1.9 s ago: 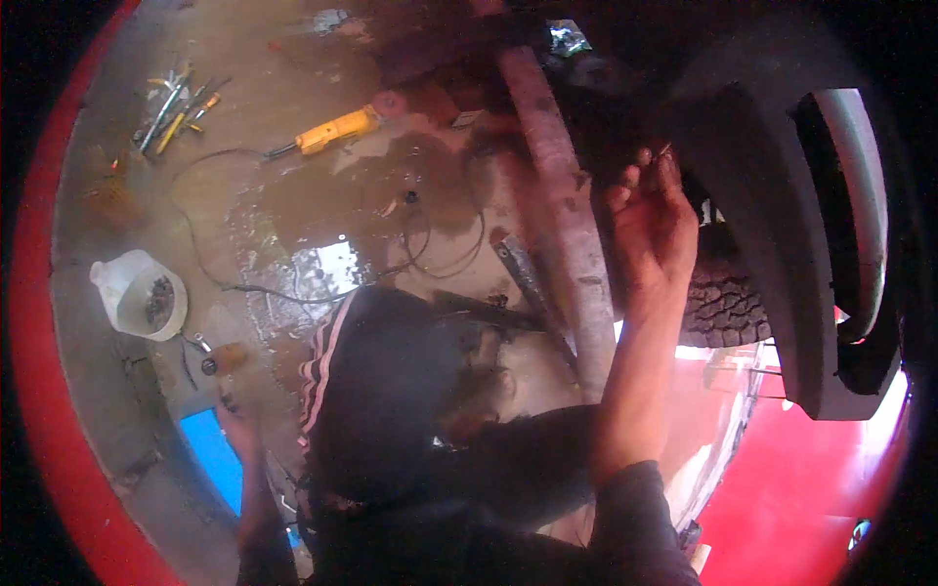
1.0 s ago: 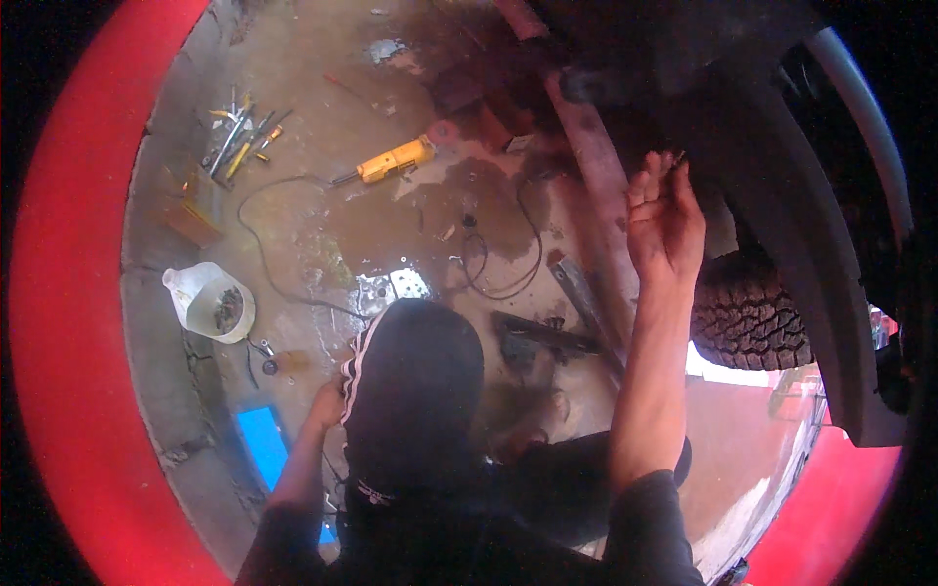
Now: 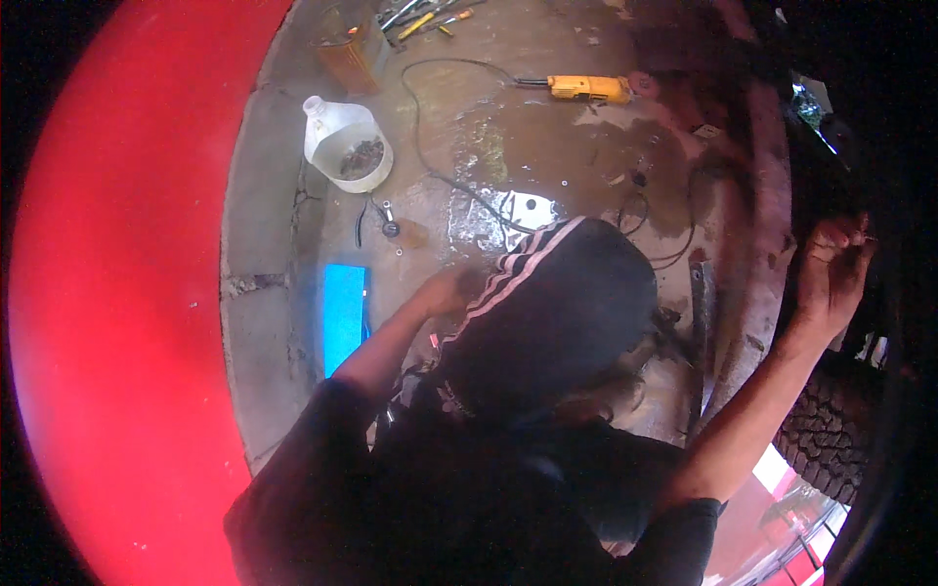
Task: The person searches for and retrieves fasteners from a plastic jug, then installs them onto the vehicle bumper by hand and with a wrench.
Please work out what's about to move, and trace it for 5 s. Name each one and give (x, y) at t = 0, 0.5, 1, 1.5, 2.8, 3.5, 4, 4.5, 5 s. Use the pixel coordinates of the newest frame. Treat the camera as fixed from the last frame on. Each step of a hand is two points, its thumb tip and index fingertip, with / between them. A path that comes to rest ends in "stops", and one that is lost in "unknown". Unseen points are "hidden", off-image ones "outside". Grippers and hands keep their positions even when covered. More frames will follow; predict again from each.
small metal bolt: (871, 239) (871, 240) (860, 240) (851, 236) (845, 224) (843, 225) hidden hidden hidden
silver socket wrench: hidden hidden hidden hidden hidden (833, 196) (836, 204) (839, 207) (845, 215)
left hand: (465, 285)/(476, 267) (399, 259)/(389, 251) (401, 241)/(395, 236) (372, 240)/(358, 239) (816, 186)/(817, 173) (819, 187)/(834, 181) (823, 194)/(839, 192) (824, 199)/(843, 201) (827, 200)/(850, 205)
right hand: (867, 243)/(864, 227) (865, 255)/(862, 229) (857, 253)/(859, 240) (855, 236)/(856, 230) (850, 226)/(849, 205) (843, 234)/(841, 211) (857, 241)/(855, 245) (860, 240)/(860, 222) (851, 231)/(842, 209)

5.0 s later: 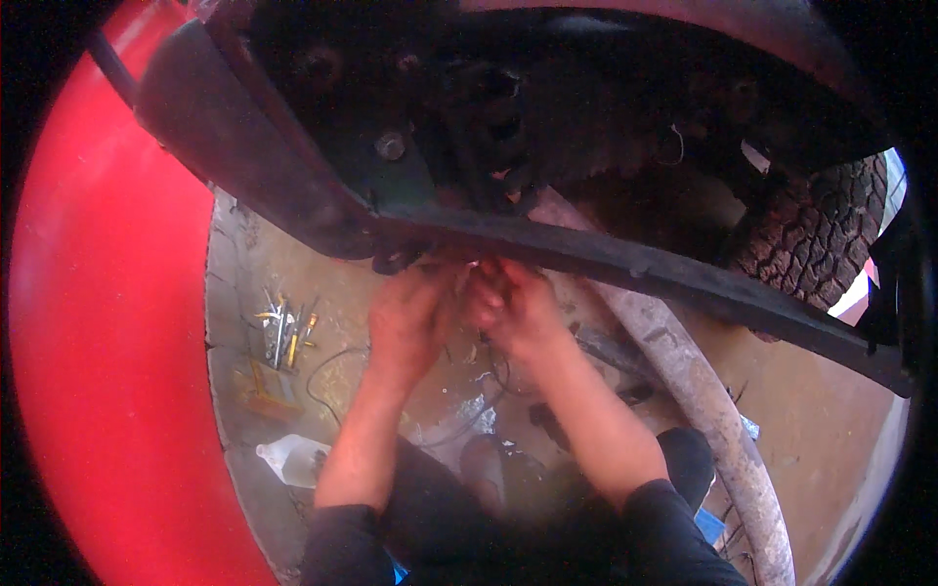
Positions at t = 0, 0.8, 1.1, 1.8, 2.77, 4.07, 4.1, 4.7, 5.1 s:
silver socket wrench: (471, 267) (484, 270) (474, 265) (458, 285) (481, 300) (444, 279) (443, 277) (539, 307) (445, 280)
left hand: (449, 286)/(457, 263) (466, 288)/(474, 267) (457, 283)/(467, 262) (438, 330)/(457, 307) (468, 327)/(479, 306) (418, 302)/(419, 273) (416, 306)/(416, 274) (542, 324)/(554, 301) (401, 280)/(417, 269)
right hand: (512, 243)/(480, 256) (500, 264)/(491, 248) (500, 250)/(490, 236) (510, 236)/(502, 237) (512, 246)/(500, 233) (493, 253)/(505, 233) (490, 257)/(500, 239) (506, 259)/(514, 226) (494, 265)/(504, 235)

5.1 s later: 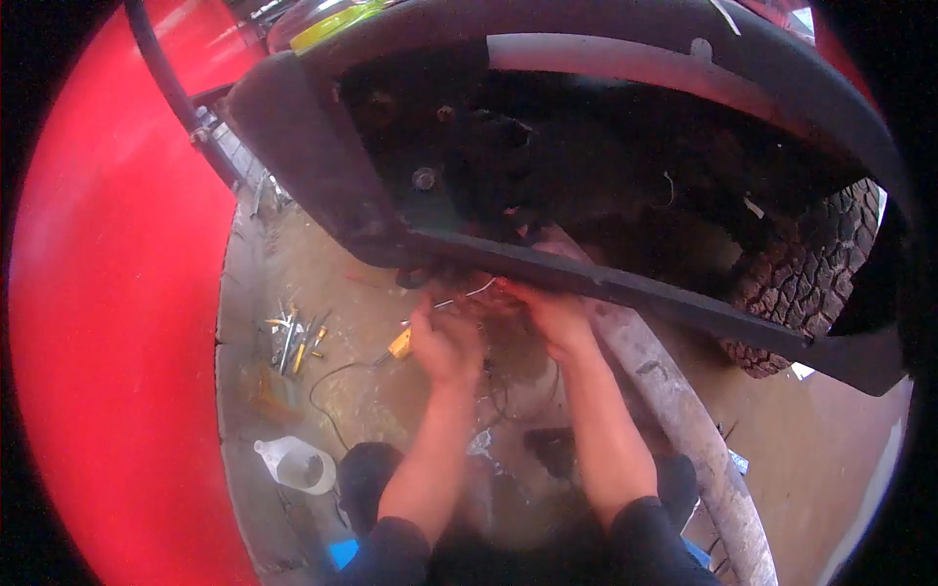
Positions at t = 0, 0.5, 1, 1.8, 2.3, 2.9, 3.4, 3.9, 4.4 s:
silver socket wrench: (457, 299) (459, 298) (458, 322) (492, 343) (457, 300) (461, 332) (423, 324) stops
left hand: (419, 294)/(433, 286) (428, 286)/(446, 276) (462, 314)/(483, 301) (528, 347)/(526, 321) (430, 293)/(453, 277) (451, 331)/(465, 311) (403, 322)/(426, 306) (404, 321)/(423, 308) (414, 321)/(431, 307)
right hand: (502, 288)/(512, 263) (508, 283)/(515, 265) (507, 283)/(514, 264) (505, 282)/(513, 262) (500, 279)/(512, 265) (504, 284)/(496, 269) (503, 279)/(488, 269) (509, 269)/(498, 279) (506, 274)/(488, 284)

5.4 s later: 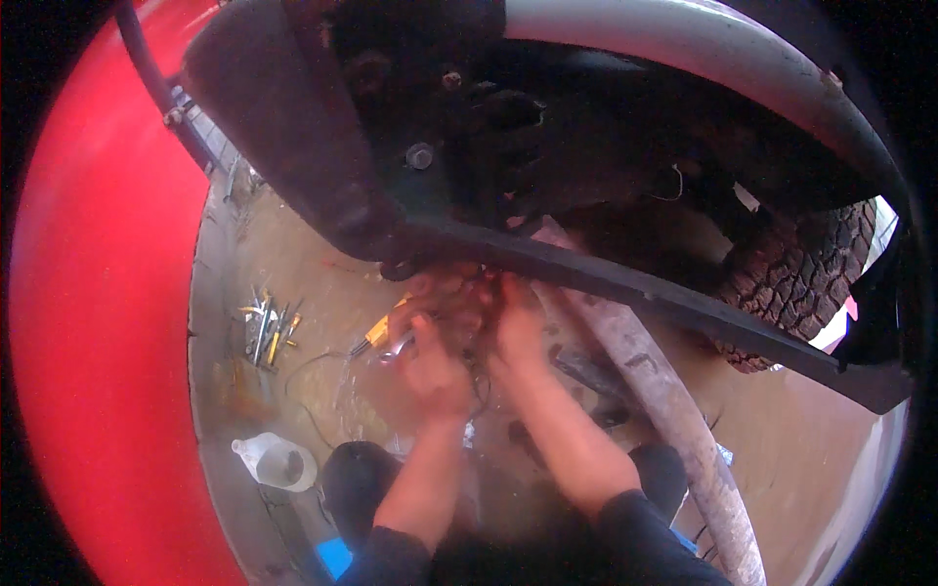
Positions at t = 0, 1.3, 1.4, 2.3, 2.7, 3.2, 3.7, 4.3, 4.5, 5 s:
silver socket wrench: (425, 325) (432, 334) (443, 333) (502, 337) (507, 339) (496, 336) (448, 313) (449, 307) (528, 339) (444, 313)
left hand: (419, 311)/(433, 303) (420, 328)/(437, 311) (436, 320)/(449, 304) (514, 323)/(510, 309) (531, 321)/(532, 304) (501, 322)/(499, 304) (453, 302)/(454, 285) (430, 298)/(438, 281) (545, 334)/(532, 317) (438, 303)/(446, 287)
right hand: (503, 272)/(486, 271) (512, 260)/(482, 267) (509, 263)/(478, 260) (504, 269)/(515, 243) (504, 271)/(513, 248) (499, 276)/(511, 244) (498, 276)/(510, 245) (494, 278)/(503, 257) (499, 280)/(502, 262) (492, 278)/(503, 251)

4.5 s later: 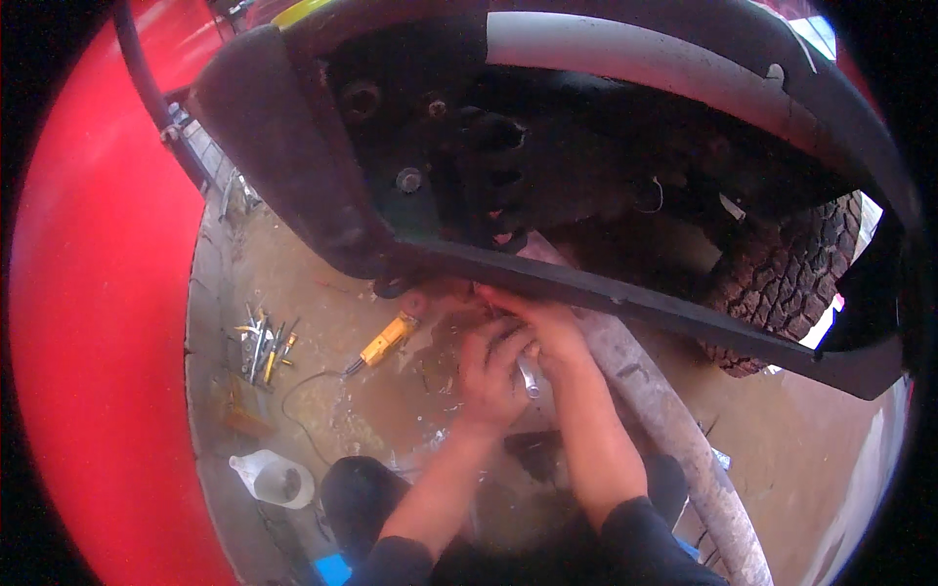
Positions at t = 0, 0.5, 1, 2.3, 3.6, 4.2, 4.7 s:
silver socket wrench: (516, 352) (435, 329) (443, 313) (445, 318) (439, 323) (444, 317) (496, 356)
left hand: (532, 346)/(519, 330) (429, 319)/(437, 304) (413, 300)/(430, 283) (413, 308)/(432, 295) (425, 314)/(439, 300) (428, 308)/(433, 289) (507, 335)/(509, 315)

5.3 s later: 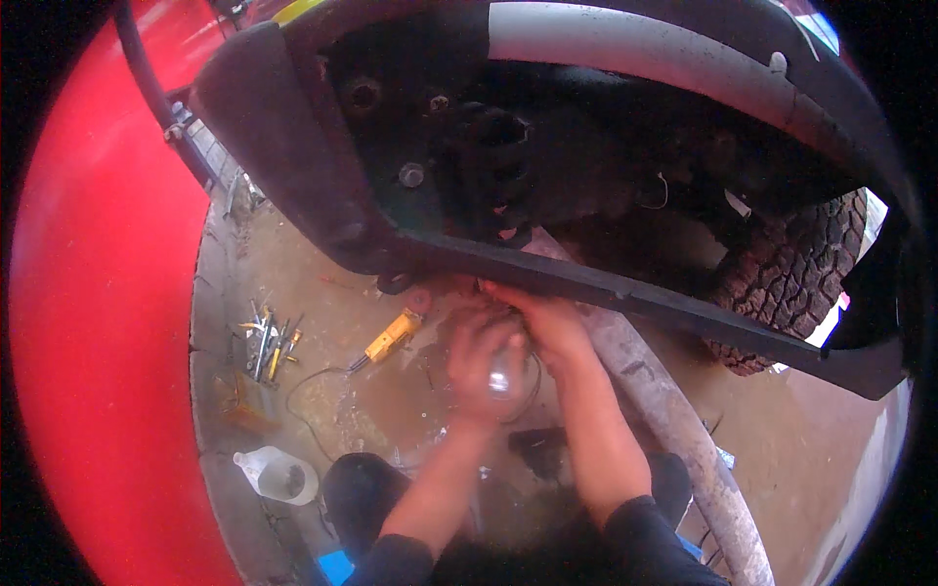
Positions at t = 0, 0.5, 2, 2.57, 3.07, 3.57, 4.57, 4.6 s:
silver socket wrench: (497, 352) (510, 353) (453, 302) (507, 356) (453, 342) (434, 339) (425, 325) (424, 328)
left hand: (506, 330)/(500, 313) (515, 337)/(528, 316) (420, 299)/(438, 278) (519, 338)/(516, 318) (464, 327)/(459, 297) (449, 321)/(448, 301) (427, 308)/(439, 288) (432, 311)/(440, 292)

